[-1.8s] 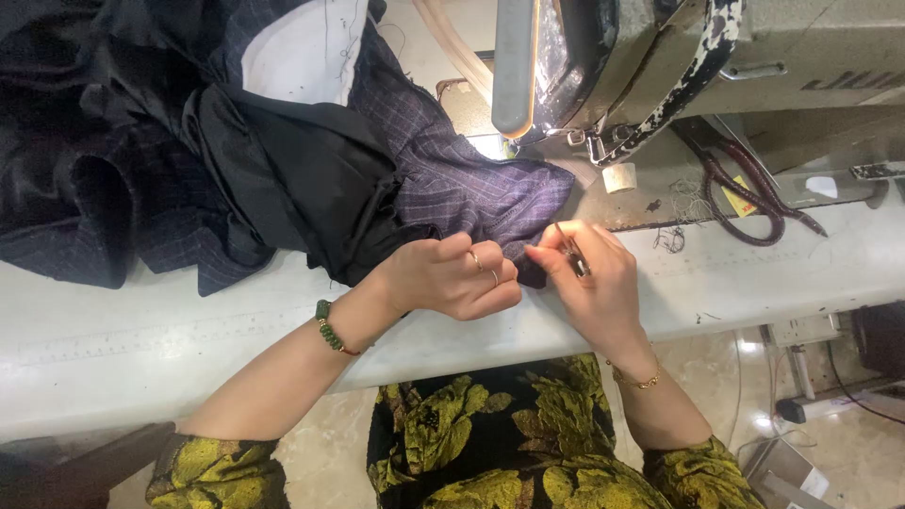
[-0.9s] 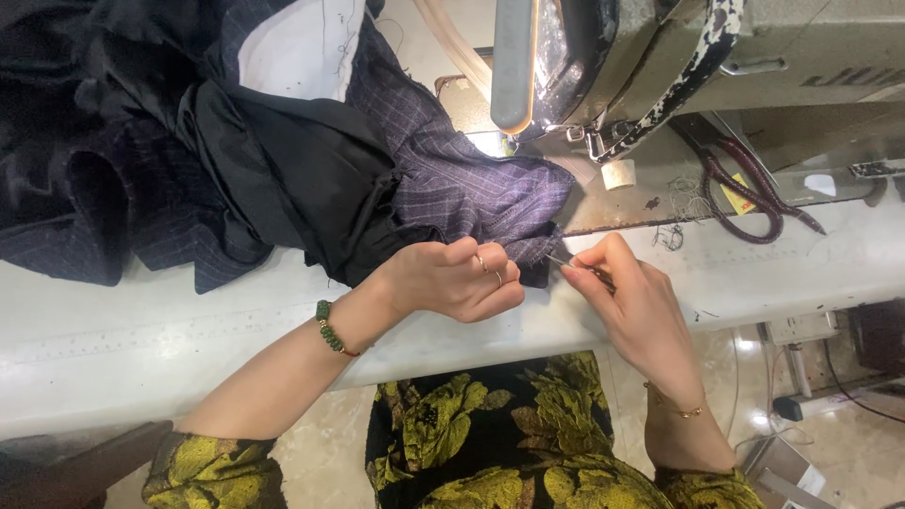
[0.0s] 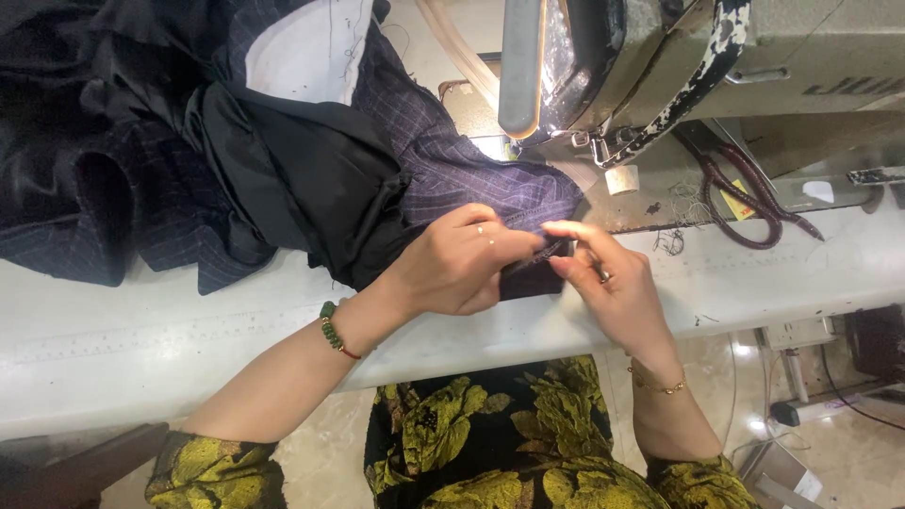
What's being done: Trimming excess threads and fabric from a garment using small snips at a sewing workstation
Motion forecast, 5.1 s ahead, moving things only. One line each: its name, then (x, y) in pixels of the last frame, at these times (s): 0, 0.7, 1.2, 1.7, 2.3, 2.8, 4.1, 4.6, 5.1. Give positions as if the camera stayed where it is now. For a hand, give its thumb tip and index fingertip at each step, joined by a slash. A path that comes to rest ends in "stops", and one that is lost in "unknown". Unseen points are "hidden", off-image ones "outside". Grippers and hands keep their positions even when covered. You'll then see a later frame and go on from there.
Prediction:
dark plaid jacket with black lining: (280, 150) (278, 148) (302, 147) (310, 148) (285, 146) stops
small metal thread snips: (597, 266) (596, 256) (598, 265) (591, 271) (596, 223) (559, 239) (611, 231) (570, 242) (576, 239)
left hand: (498, 260)/(535, 246) (520, 264)/(553, 236) (526, 247)/(563, 226) (549, 286)/(557, 215) (508, 205)/(519, 209) (517, 204)/(527, 215) (535, 255)/(527, 243) (525, 233)/(529, 233) (528, 242)/(534, 241)
right hand: (555, 260)/(550, 229) (553, 256)/(556, 248) (551, 254)/(553, 246) (541, 256)/(542, 265) (586, 230)/(583, 199) (549, 247)/(541, 214) (589, 218)/(592, 228) (550, 250)/(564, 230) (561, 241)/(557, 239)

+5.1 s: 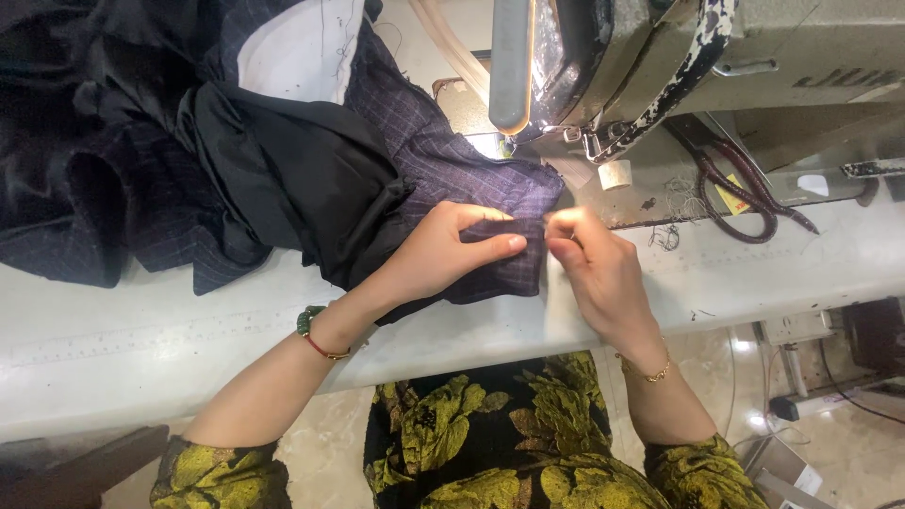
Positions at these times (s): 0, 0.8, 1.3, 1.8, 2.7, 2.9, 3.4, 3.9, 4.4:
dark plaid jacket with black lining: (274, 147) (211, 211) outside (46, 176) (232, 183) (255, 143) (253, 132) stops
small metal thread snips: (568, 238) (458, 331) (261, 140) (421, 183) (556, 219) (560, 219) (552, 231) (518, 222) (516, 222)
left hand: (520, 241)/(526, 240) (344, 432)/(394, 415) unknown
right hand: (553, 239)/(549, 238) (418, 341)/(419, 339) (47, 69)/(118, 57) outside (527, 218)/(524, 238) (539, 219)/(537, 211) (537, 229)/(511, 191) (506, 221)/(481, 169) (504, 226)/(481, 178)

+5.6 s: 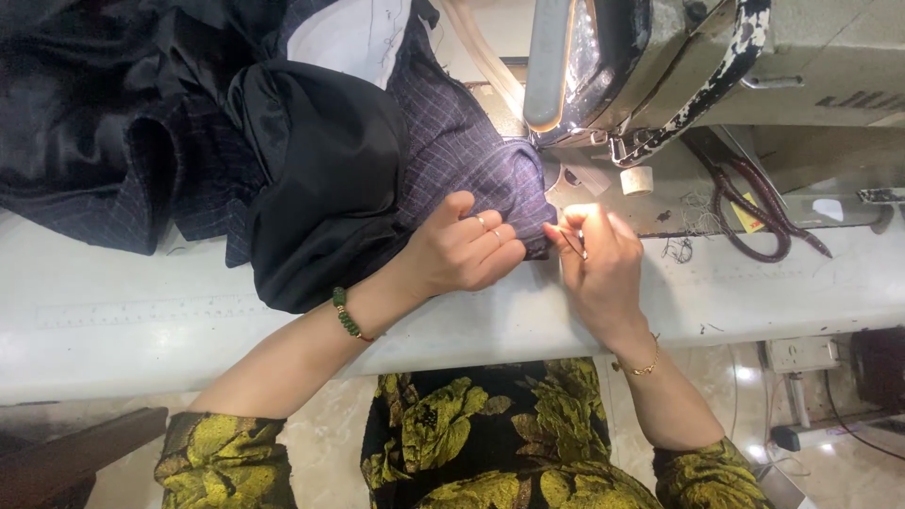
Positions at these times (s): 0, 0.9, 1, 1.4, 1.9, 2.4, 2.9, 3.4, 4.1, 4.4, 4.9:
dark plaid jacket with black lining: (283, 134) (288, 136) (286, 136) (288, 136) (287, 143) (286, 144) (289, 144) (289, 144) (327, 141) (323, 139) (308, 137)
small metal thread snips: (574, 242) (561, 243) (589, 239) (606, 246) (571, 255) (552, 245) (547, 252) (594, 242) (583, 252) (562, 260) (601, 249)
left hand: (515, 242)/(496, 256) (514, 224)/(490, 243) (512, 222)/(490, 241) (527, 223)/(524, 237) (531, 234)/(528, 240) (506, 203)/(499, 239) (506, 205)/(502, 239) (506, 206)/(499, 242) (486, 198)/(479, 237) (498, 211)/(486, 247) (521, 225)/(522, 239)
right hand: (549, 226)/(570, 237) (550, 246)/(567, 240) (567, 236)/(579, 230) (550, 232)/(558, 239) (541, 254)/(544, 231) (556, 245)/(549, 273) (547, 242)/(549, 277) (574, 231)/(564, 228) (570, 238)/(575, 246) (533, 254)/(532, 242) (566, 233)/(581, 229)

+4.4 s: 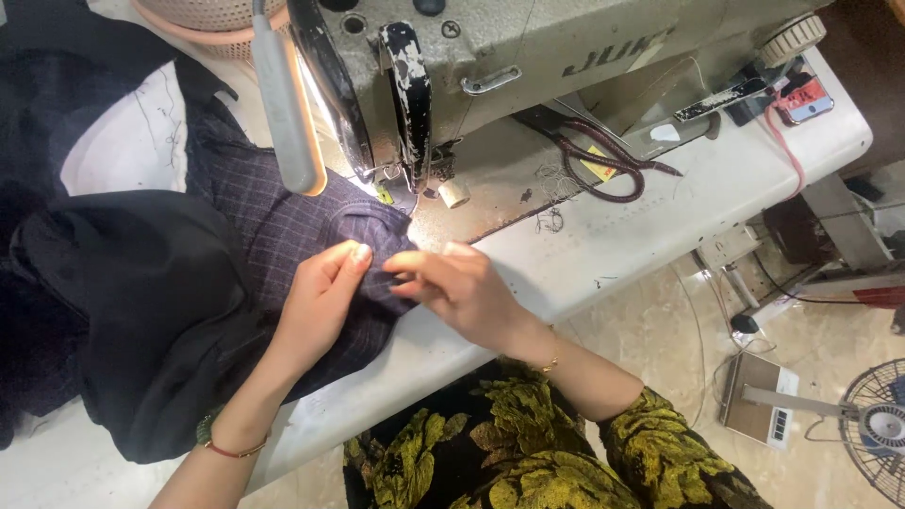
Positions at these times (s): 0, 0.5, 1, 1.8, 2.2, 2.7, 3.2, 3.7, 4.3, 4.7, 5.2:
dark plaid jacket with black lining: (134, 257) (107, 265) (110, 269) (96, 275) (94, 275) (83, 284) (80, 284) (73, 279) (57, 282) stops
small metal thread snips: (427, 280) (467, 251) (425, 267) (432, 289) (403, 285) (408, 281) (436, 270) (431, 259) (399, 276) (405, 288) (406, 290)
left hand: (362, 250)/(365, 289) (382, 258)/(390, 271) (369, 244)/(390, 258) (423, 296)/(407, 308) (436, 314)/(407, 309) (427, 305)/(413, 308) (364, 272)/(376, 264) (350, 264)/(350, 271) (326, 276)/(335, 292) (324, 282)/(336, 299) (335, 286)/(339, 305)
right hand: (396, 285)/(394, 273) (429, 249)/(443, 239) (410, 277)/(427, 261) (392, 291)/(379, 272) (380, 291)/(375, 290) (361, 306)/(358, 293) (405, 268)/(396, 255) (408, 258)/(402, 236) (393, 281)/(374, 252) (390, 286)/(371, 255) (390, 290)/(370, 259)

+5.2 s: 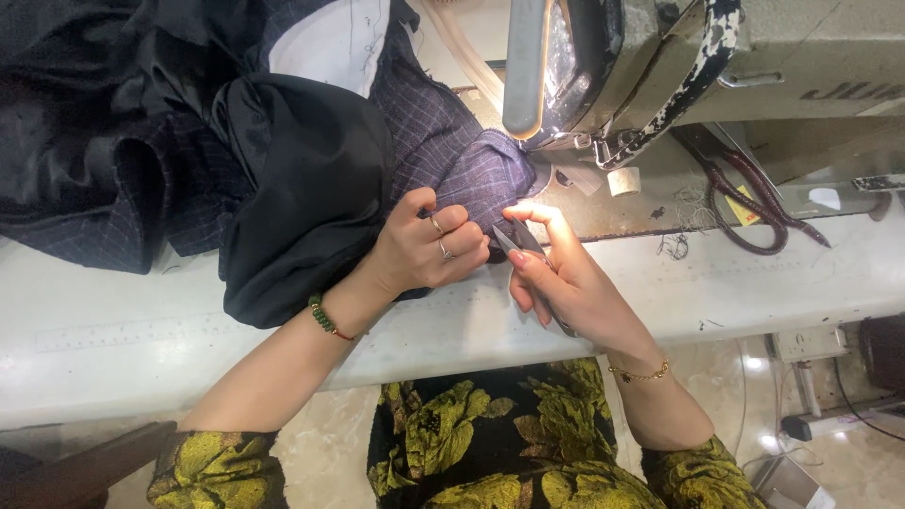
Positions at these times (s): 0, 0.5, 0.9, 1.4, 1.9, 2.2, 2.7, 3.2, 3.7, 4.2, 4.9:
dark plaid jacket with black lining: (262, 148) (258, 151) (256, 151) (256, 151) (256, 150) (256, 150) (255, 153) (253, 155) (284, 148) (451, 174) (457, 167)
small metal thread snips: (532, 262) (518, 246) (531, 266) (537, 255) (536, 264) (544, 265) (544, 243) (577, 245) (527, 246) (529, 257) (551, 233)
left hand: (481, 234)/(469, 254) (488, 230)/(459, 248) (491, 218)/(474, 238) (497, 230)/(476, 244) (484, 237)/(473, 255) (488, 242)/(475, 259) (502, 256)/(483, 268) (491, 244)/(477, 265) (497, 253)/(490, 267) (486, 241)/(479, 255) (484, 229)/(494, 241)
right hand: (518, 256)/(506, 221) (515, 250)/(497, 214) (526, 238)/(511, 203) (530, 251)/(515, 206) (523, 255)/(501, 214) (534, 244)/(516, 207) (508, 239)/(512, 239) (540, 232)/(545, 239) (515, 244)/(511, 240) (517, 262)/(512, 243) (541, 245)/(533, 216)

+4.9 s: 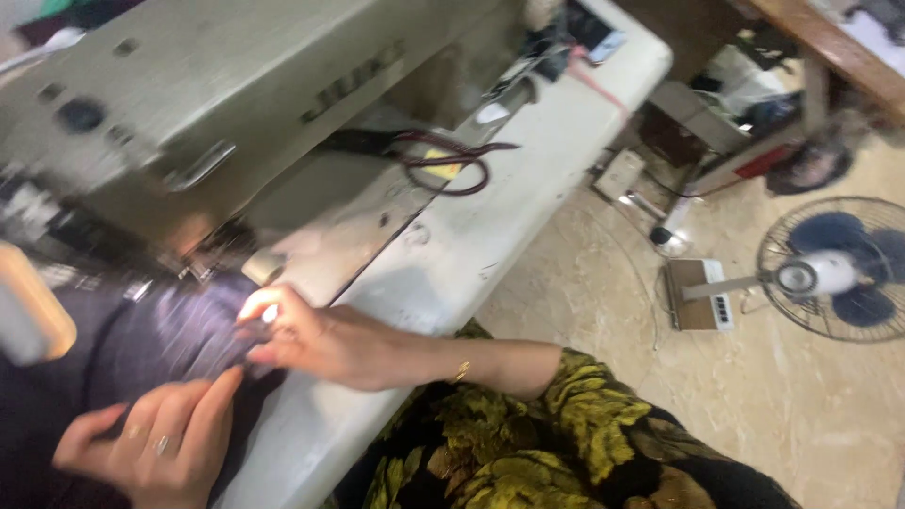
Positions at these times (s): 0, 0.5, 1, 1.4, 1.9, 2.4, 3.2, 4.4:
dark plaid jacket with black lining: (106, 368) outside outside outside outside outside outside outside
small metal thread snips: (269, 334) (300, 358) (294, 364) (289, 334) (275, 362) (311, 316) (331, 304) (301, 342)
left hand: (207, 380)/(235, 375) (215, 378)/(234, 399) (219, 381)/(220, 405) (225, 375)/(220, 404) (199, 362)/(215, 396) (200, 356)/(214, 390) (204, 355)/(218, 390) (218, 350)/(224, 377)
right hand: (255, 359)/(247, 329) (285, 357)/(254, 330) (275, 363)/(246, 342) (272, 347)/(254, 333) (242, 363)/(239, 356) (278, 322)/(275, 315) (303, 306)/(299, 304) (262, 363)/(246, 336)

